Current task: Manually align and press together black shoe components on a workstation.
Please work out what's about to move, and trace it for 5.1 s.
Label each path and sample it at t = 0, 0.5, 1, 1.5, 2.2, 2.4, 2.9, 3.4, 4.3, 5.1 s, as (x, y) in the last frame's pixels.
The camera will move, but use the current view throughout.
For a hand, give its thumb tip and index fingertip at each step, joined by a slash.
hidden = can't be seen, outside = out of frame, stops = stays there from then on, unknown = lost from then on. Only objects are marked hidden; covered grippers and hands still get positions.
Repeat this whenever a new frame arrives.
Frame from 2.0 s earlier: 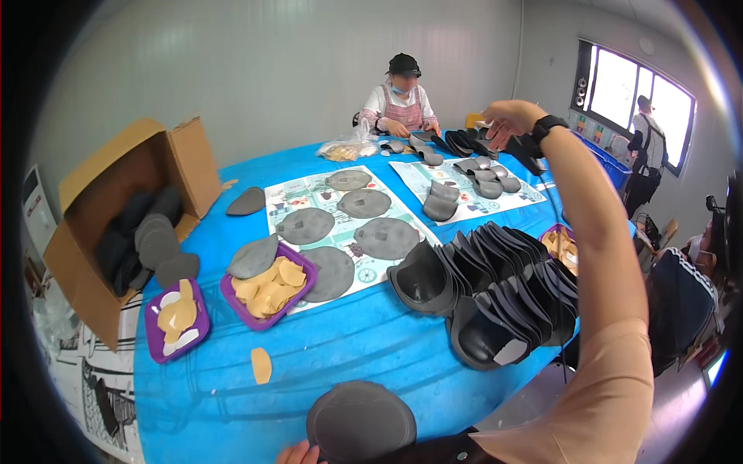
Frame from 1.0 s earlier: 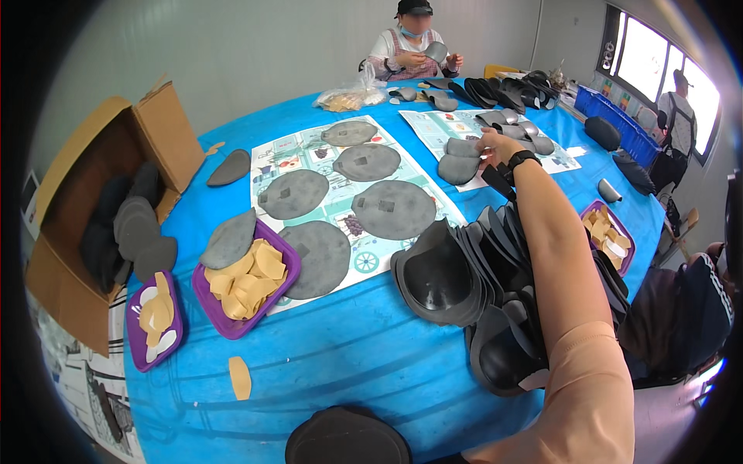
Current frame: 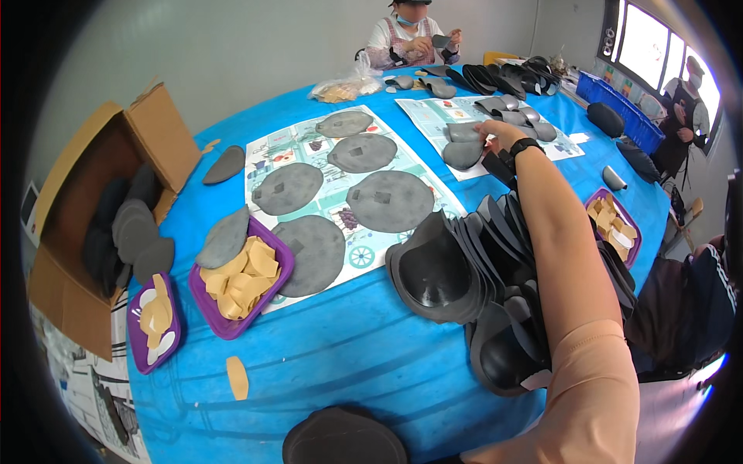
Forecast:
curved black and grey shell: (462, 154) (462, 147) (474, 85) (326, 343) (355, 343) (358, 337) (359, 335) (314, 347) (239, 382) (180, 432)
curved black and grey shell: (464, 132) (462, 126) (464, 48) (220, 265) (332, 305) (347, 302) (357, 301) (338, 319) (328, 353) (328, 353)
left hand: outside outside outside (335, 453)/(325, 451) (333, 460)/(328, 459) (330, 460)/(326, 458) (304, 458)/(264, 438) (349, 388)/(266, 307) (277, 417)/(146, 389) outside/(163, 428)
right hand: (478, 135)/(471, 128) (474, 125)/(466, 120) (484, 47)/(472, 44) (326, 281)/(266, 229) (374, 318)/(357, 291) (384, 318)/(370, 280) (393, 317)/(407, 250) (352, 345)/(360, 269) (411, 427)/(334, 368) (386, 419)/(399, 402)

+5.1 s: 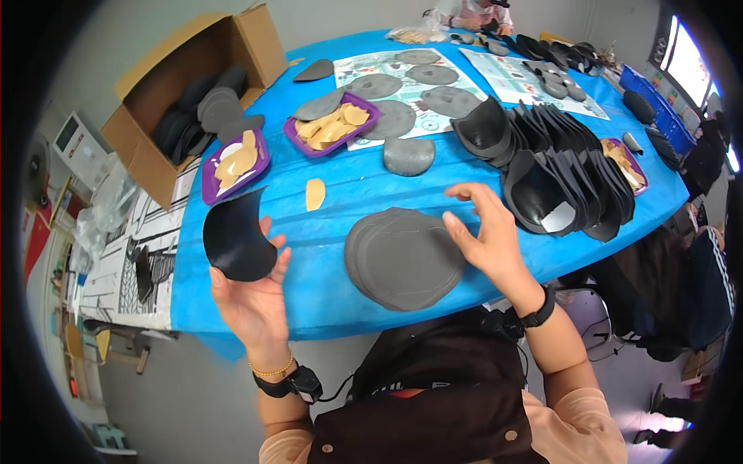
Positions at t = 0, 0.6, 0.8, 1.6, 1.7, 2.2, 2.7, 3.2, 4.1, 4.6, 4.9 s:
curved black and grey shell: (238, 239) (333, 240) (327, 268) (275, 287) (279, 285) (287, 284) (289, 286) (295, 283) (352, 259) (339, 272) (332, 280)
black shell with grey foam backing: (481, 126) (481, 126) (481, 126) (488, 100) (487, 96) (461, 223) (483, 214) stops
flat grey oval foam pad: (409, 259) (397, 260) (389, 272) (400, 266) stops
stack of grey oval foam pads: (401, 260) (394, 263) (389, 274) stops
left hand: (206, 267)/(229, 220) (309, 265)/(323, 221) (305, 305)/(308, 247) (268, 315)/(256, 271) (273, 314)/(259, 270) (278, 320)/(266, 272) (283, 325)/(268, 277) (294, 324)/(264, 278) (323, 299)/(313, 242) (355, 311)/(363, 244) (342, 269)/(303, 233)
right hand: (444, 213)/(451, 213) (418, 246)/(428, 210) (407, 264)/(413, 222) (517, 100)/(522, 91) (522, 104)/(526, 96) (497, 216)/(497, 211) (497, 153)/(497, 146) (483, 229)/(495, 193) (454, 253)/(462, 210) (378, 284)/(389, 223) (387, 264)/(385, 218)

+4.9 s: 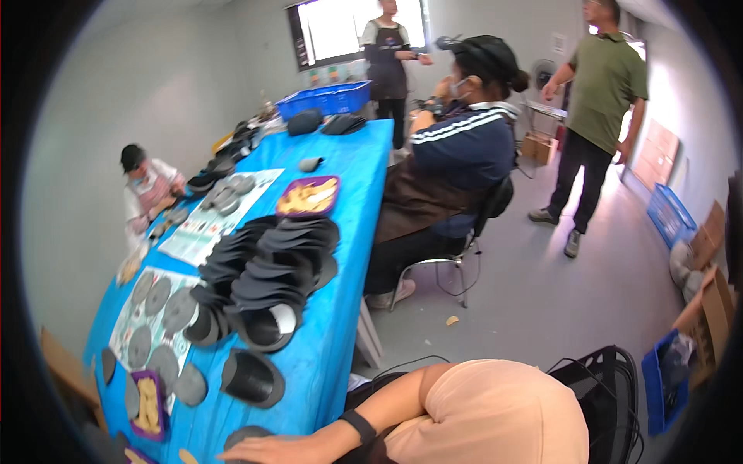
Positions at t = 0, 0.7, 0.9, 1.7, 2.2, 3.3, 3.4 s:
right hand: outside/(220, 448) outside outside outside outside outside outside

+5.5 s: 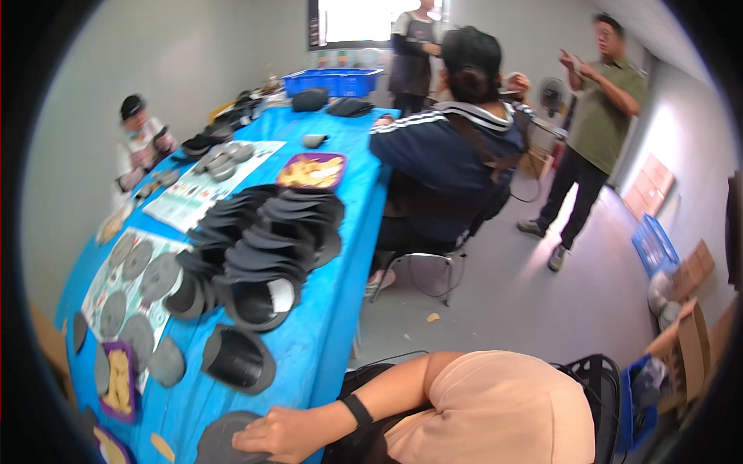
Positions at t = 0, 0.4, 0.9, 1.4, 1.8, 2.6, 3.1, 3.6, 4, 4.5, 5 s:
flat grey oval foam pad: (229, 441) (229, 441) (229, 441) (229, 441) (254, 459) (243, 458) (221, 411) (240, 432) (252, 439) (249, 418) (221, 422)
right hand: (271, 452)/(234, 437) (257, 454)/(234, 446) (281, 456)/(239, 447) (260, 432)/(228, 435) (261, 434)/(224, 405) (261, 444)/(246, 431) (258, 394)/(237, 385) (262, 407)/(241, 399) (258, 412)/(242, 395) (250, 413)/(228, 392) (249, 405)/(238, 401)

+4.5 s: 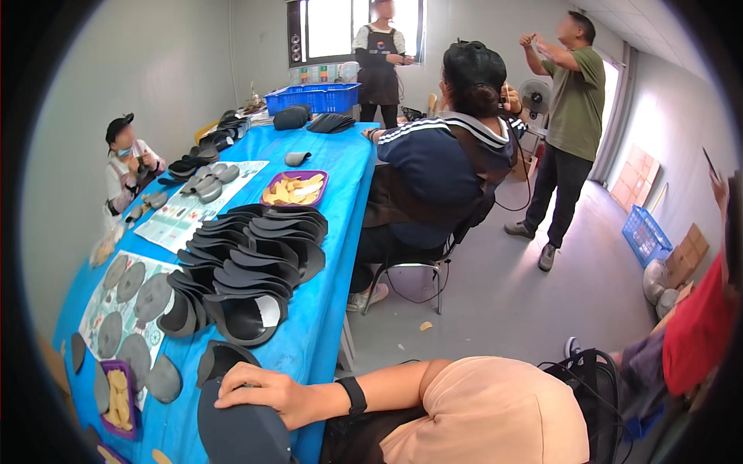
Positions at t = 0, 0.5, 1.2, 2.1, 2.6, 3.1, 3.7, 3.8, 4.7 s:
flat grey oval foam pad: (241, 427) (217, 434) (216, 439) (205, 386) (215, 343) (215, 355) (220, 389) (221, 389) (228, 379)
left hand: outside outside outside/(146, 457) outside/(160, 453) outside unknown
right hand: (241, 421)/(220, 402) (242, 416)/(230, 411) (242, 421)/(238, 415) (242, 393)/(247, 396) (251, 359)/(245, 352) (262, 367)/(251, 358) (265, 365)/(242, 360) (265, 365)/(242, 361) (261, 371)/(251, 360)

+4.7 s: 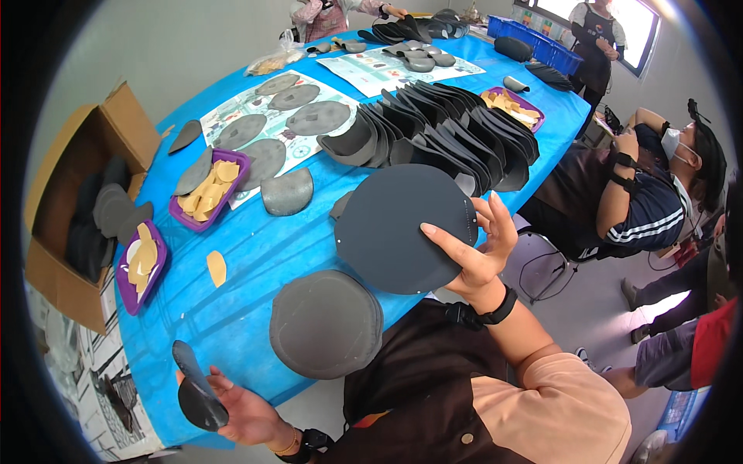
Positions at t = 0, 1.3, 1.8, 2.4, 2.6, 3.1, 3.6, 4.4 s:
curved black and grey shell: (199, 392) (198, 398) (188, 369) (178, 363) (202, 390) (230, 383) (297, 337) (322, 336)
flat grey oval foam pad: (406, 229) (403, 227) (367, 223) (346, 277) (336, 308) (348, 318) (349, 315) (332, 314)
left hand: (212, 430)/(180, 380) (213, 432)/(178, 389) (191, 425)/(187, 363) (179, 413)/(193, 352) (210, 435)/(185, 373) (257, 420)/(196, 365) (340, 380)/(231, 319) (354, 381)/(271, 307)
right hand: (417, 241)/(427, 225) (418, 239)/(426, 216) (408, 232)/(394, 224) (376, 290)/(372, 240) (375, 312)/(364, 264) (392, 275)/(399, 316) (361, 282)/(377, 285) (369, 304)/(381, 306)

